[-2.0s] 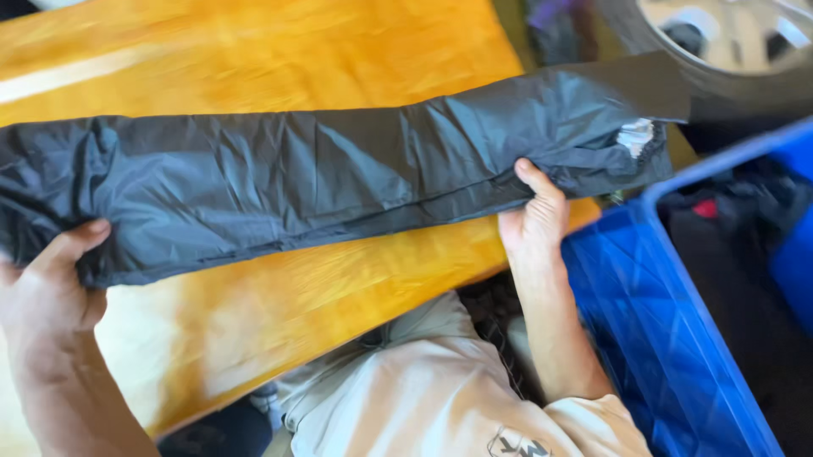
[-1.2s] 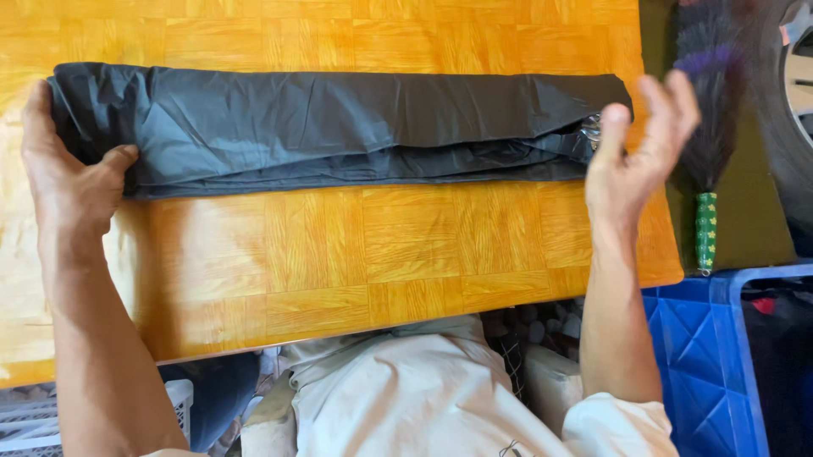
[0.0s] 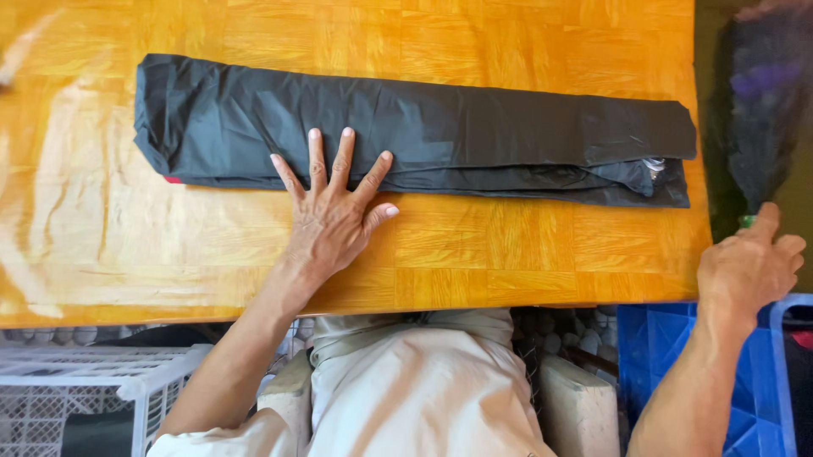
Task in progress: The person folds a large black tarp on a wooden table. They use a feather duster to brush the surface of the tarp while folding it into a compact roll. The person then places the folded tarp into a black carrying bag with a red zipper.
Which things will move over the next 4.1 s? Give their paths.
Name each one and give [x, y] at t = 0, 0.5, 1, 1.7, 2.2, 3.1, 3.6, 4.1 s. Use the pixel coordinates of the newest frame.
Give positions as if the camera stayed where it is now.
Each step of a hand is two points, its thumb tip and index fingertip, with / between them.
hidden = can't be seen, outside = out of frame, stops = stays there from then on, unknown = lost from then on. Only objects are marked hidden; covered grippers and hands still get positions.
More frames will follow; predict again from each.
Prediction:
black tarp-like rain garment: [409, 137] [413, 137] [394, 137] [405, 136] [402, 133] [403, 187] [401, 181] [403, 140]
feather duster with green handle: [762, 133] [242, 103] [736, 167] [768, 147] outside [543, 112] [625, 46] [710, 48]
left hand: [397, 209]/[388, 156] [360, 194]/[329, 160] [358, 175]/[320, 169] [414, 212]/[436, 106] [401, 142]/[394, 81] [366, 231]/[374, 157] [306, 144]/[329, 139] [311, 45]/[309, 10]
right hand: [742, 239]/[773, 209] [395, 230]/[352, 184] [725, 285]/[728, 249] [729, 249]/[753, 236] [738, 205]/[754, 219] [581, 224]/[611, 178] [649, 129]/[660, 132] [637, 151]/[675, 148]

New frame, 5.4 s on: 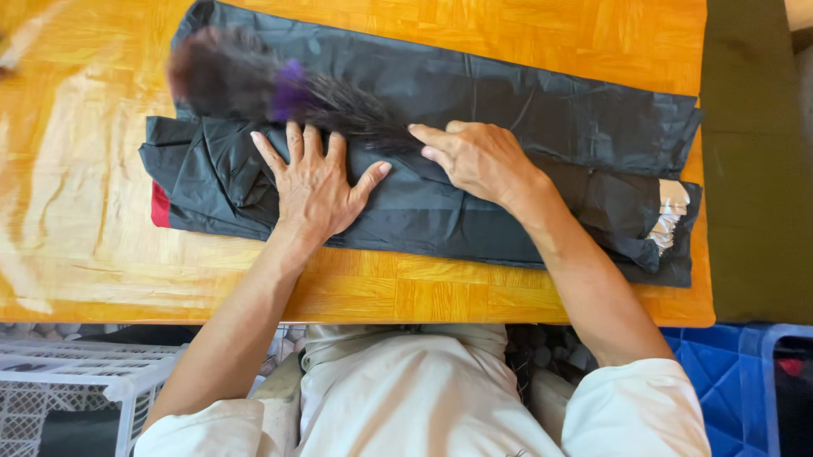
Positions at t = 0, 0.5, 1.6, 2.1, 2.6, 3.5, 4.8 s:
feather duster with green handle: [324, 104] [539, 128] [498, 73] [433, 174] [794, 270] [702, 191] [436, 167]
left hand: [383, 168]/[338, 137] [390, 165]/[342, 119] [407, 197]/[439, 171] [444, 200]/[440, 221] [432, 193]/[434, 218] [442, 197]/[434, 162] [437, 213]/[414, 183]
right hand: [428, 152]/[408, 132] [604, 215]/[595, 184] [593, 122]/[572, 97] [526, 169]/[492, 176] outside/[799, 291] [699, 311]/[712, 255] [534, 216]/[494, 196]

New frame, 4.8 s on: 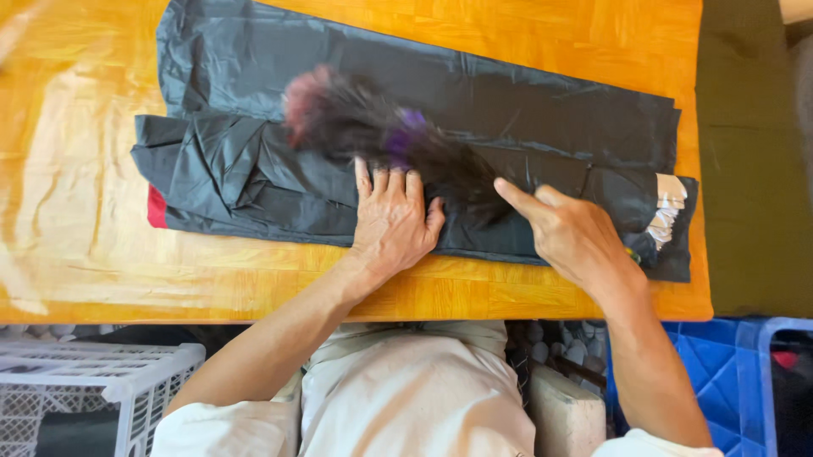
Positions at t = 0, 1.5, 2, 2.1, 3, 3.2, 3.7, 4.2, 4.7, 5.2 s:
feather duster with green handle: [438, 163] [797, 181] [675, 164] [650, 154] [691, 178] [732, 169] [755, 240] [774, 219] [747, 182] [777, 166]
left hand: [440, 209]/[416, 179] [440, 203]/[439, 182] [473, 156]/[464, 129] [477, 162]/[468, 130] [480, 187]/[459, 143] [477, 188]/[458, 142] [474, 191]/[465, 149] [545, 178]/[556, 146] [528, 241]/[538, 195] [392, 224]/[400, 220]
right hand: [537, 212]/[497, 192] [758, 296]/[794, 263] [672, 284]/[696, 250] [665, 276]/[679, 238] [706, 286]/[713, 242] [727, 299]/[746, 253] [747, 351]/[775, 307] [710, 345]/[748, 316] [697, 305]/[730, 278] [734, 268]/[780, 246]

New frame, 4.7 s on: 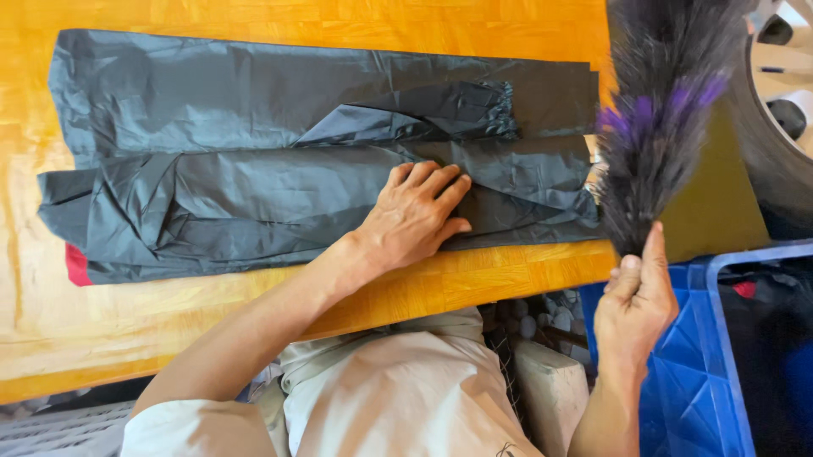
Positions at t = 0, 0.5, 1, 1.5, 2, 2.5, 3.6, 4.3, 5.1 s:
black tarp-like rain garment: [324, 155] [327, 156] [332, 153] [329, 152] [327, 155] [329, 155] [342, 159] [342, 152] [341, 151]
feather duster with green handle: [658, 133] [688, 112] [679, 106] [662, 123] [659, 148] stops
left hand: [468, 226]/[468, 180] [322, 236]/[330, 230] [300, 229]/[310, 246] [302, 246]/[314, 240] [311, 247]/[321, 245] [306, 249]/[319, 252] [506, 224]/[526, 168] [413, 171]/[389, 114] [218, 170]/[206, 162]
right hand: [636, 260]/[661, 228] [668, 218]/[703, 189] [661, 217]/[687, 189] [640, 233]/[666, 188] [648, 183]/[656, 149] [539, 184]/[539, 156] [537, 160]/[552, 132] [504, 173]/[555, 138] [507, 170]/[557, 137]

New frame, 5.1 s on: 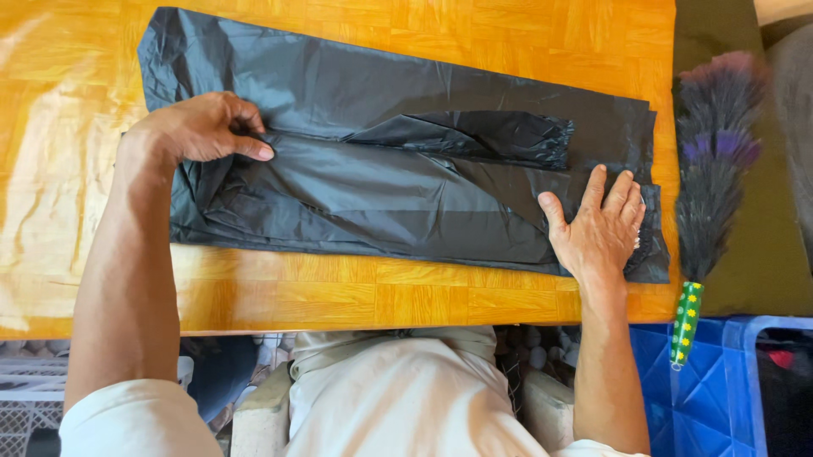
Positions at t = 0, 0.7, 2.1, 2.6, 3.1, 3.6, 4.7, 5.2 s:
left hand: [270, 155]/[260, 145] [333, 194]/[290, 132] [231, 170]/[174, 138] [231, 173]/[204, 131] [235, 172]/[178, 134] [230, 166]/[177, 123] [187, 201]/[165, 199] [214, 218]/[200, 194]
right hand: [547, 194]/[603, 168] [546, 196]/[604, 171] [545, 197]/[602, 170] [544, 198]/[603, 171] [546, 198]/[602, 170] [532, 205]/[602, 170] stops

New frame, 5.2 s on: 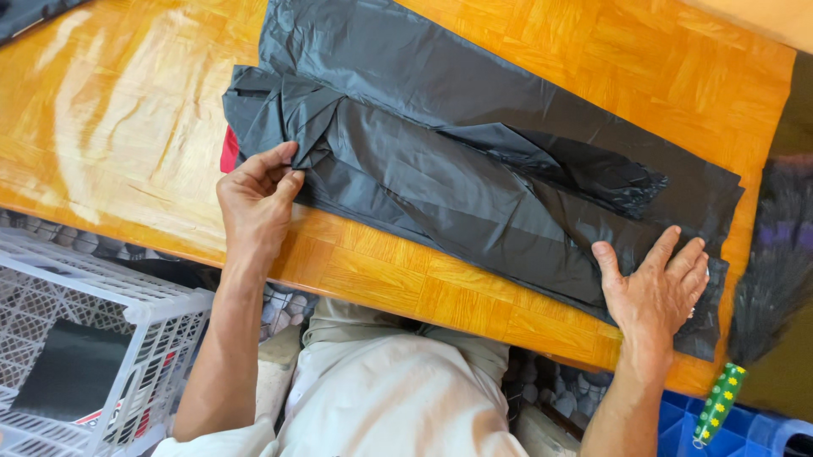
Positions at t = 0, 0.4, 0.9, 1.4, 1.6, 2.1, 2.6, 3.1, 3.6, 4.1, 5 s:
left hand: [299, 171]/[293, 145] [289, 174]/[289, 142] [288, 166]/[285, 133] [393, 153]/[359, 93] [393, 155]/[347, 87] [388, 156]/[339, 109] [384, 154]/[345, 104] [386, 154]/[320, 94] [380, 155]/[323, 93] [371, 142]/[319, 83] [453, 215]/[465, 164]
right hand: [601, 243]/[679, 231] [601, 244]/[680, 232] [602, 244]/[681, 231] [602, 247]/[680, 233] [602, 247]/[680, 233] [602, 246]/[681, 233] [601, 247]/[680, 232] [601, 246]/[681, 232] [602, 246]/[680, 232] [603, 250]/[682, 235] [418, 212]/[469, 153]

